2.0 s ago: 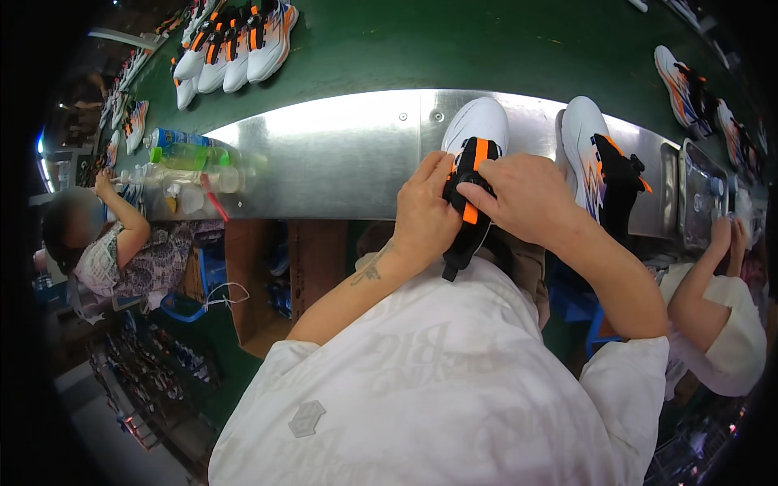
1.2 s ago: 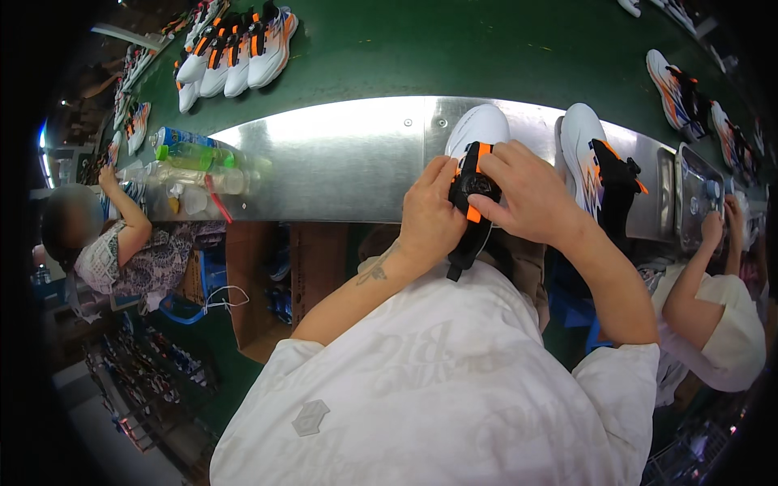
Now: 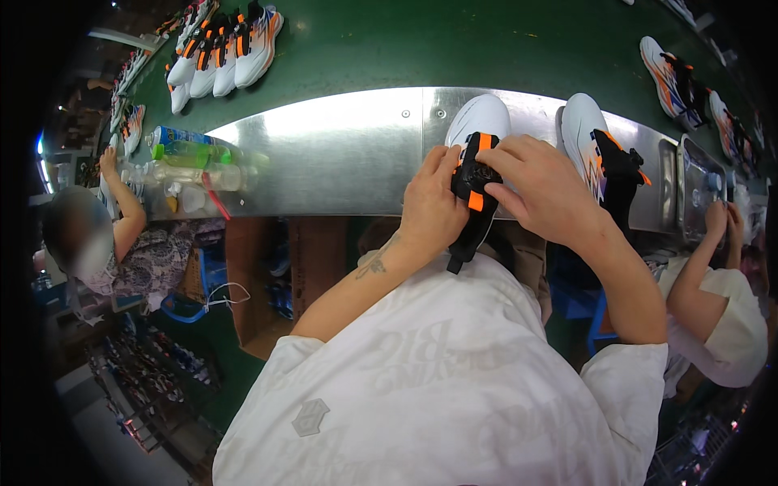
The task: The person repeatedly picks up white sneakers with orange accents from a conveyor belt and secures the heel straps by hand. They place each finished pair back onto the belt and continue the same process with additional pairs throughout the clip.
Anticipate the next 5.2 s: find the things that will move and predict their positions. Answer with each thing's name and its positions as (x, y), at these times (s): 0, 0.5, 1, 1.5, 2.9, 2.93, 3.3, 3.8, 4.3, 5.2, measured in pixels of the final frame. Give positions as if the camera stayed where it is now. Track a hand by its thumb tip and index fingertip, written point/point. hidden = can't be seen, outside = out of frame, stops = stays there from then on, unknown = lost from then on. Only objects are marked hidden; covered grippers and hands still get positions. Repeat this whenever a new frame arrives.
white sneaker with orange and black straps: (475, 173) (473, 171) (472, 170) (380, 132) (387, 133) stops
white sneaker with orange and black straps: (597, 163) (597, 163) (597, 163) (597, 167) (502, 170) (502, 170) (503, 173) (508, 175) (511, 179) (522, 178)
left hand: (463, 184)/(461, 150) (465, 186)/(461, 151) (459, 184)/(458, 148) (356, 146)/(355, 124) (489, 185)/(478, 139) (488, 189)/(474, 143) (481, 189)/(485, 158) (480, 190)/(492, 155) (485, 191)/(496, 160) (498, 191)/(504, 157)
right hand: (490, 188)/(494, 168) (465, 182)/(487, 170) (482, 207)/(485, 164) (614, 177)/(601, 149) (526, 177)/(519, 156) (521, 176)/(515, 161) (495, 185)/(516, 172) (497, 186)/(525, 177) (503, 191)/(529, 175) (514, 188)/(541, 186)

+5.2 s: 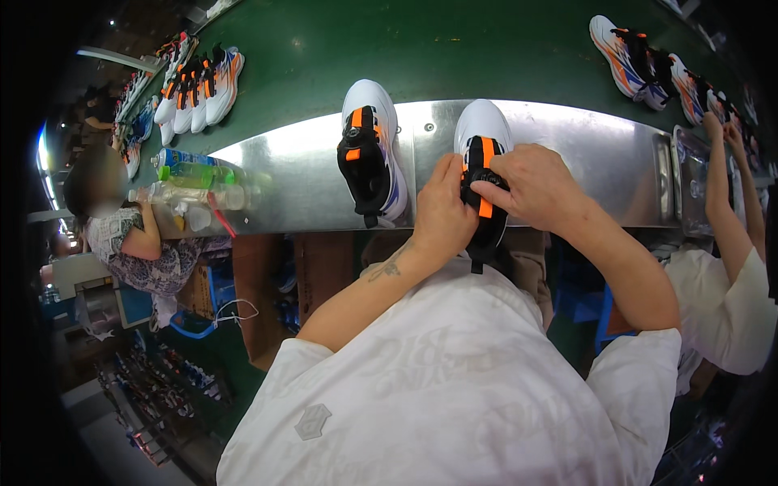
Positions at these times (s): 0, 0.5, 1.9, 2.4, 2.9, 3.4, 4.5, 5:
white sneaker with orange and black straps: (370, 151) (370, 151) (370, 151) (370, 151) (370, 151) (370, 151) (370, 151) (412, 135)
white sneaker with orange and black straps: (484, 177) (493, 175) (494, 177) (499, 175) (504, 176) (508, 177) (511, 174) (471, 130)
left hand: (466, 193)/(468, 160) (482, 192)/(469, 150) (486, 187)/(478, 157) (494, 189)/(481, 150) (495, 188)/(482, 150) (500, 190)/(487, 151) (501, 198)/(491, 168) (402, 150)/(395, 138)
right hand: (477, 187)/(506, 183) (489, 188)/(513, 178) (509, 189)/(498, 171) (516, 188)/(515, 172) (506, 187)/(537, 187) (507, 186)/(528, 179) (535, 202)/(535, 170) (477, 208)/(450, 171)

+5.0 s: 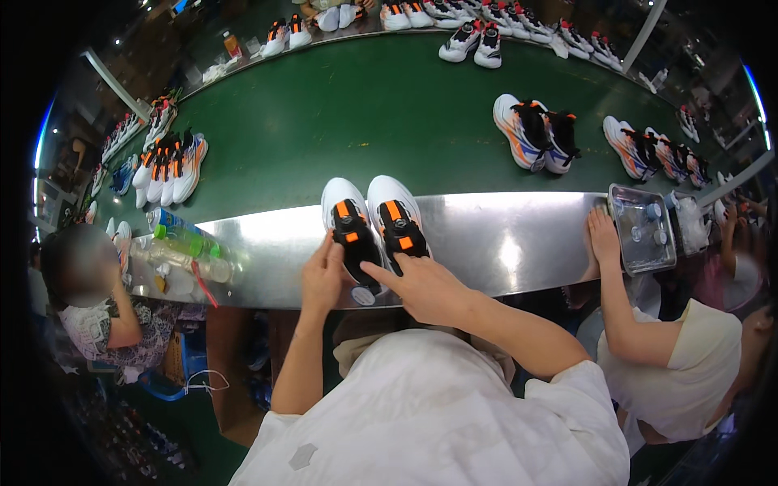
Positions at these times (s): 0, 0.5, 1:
white sneaker with orange and black straps: (349, 231) (369, 111) (343, 109)
white sneaker with orange and black straps: (397, 225) (414, 104) (391, 106)
left hand: (339, 245)/(335, 233) (342, 231)/(339, 225) (350, 234)/(348, 229)
right hand: (406, 297)/(378, 265) (391, 150)/(395, 129) (549, 166)/(547, 150)

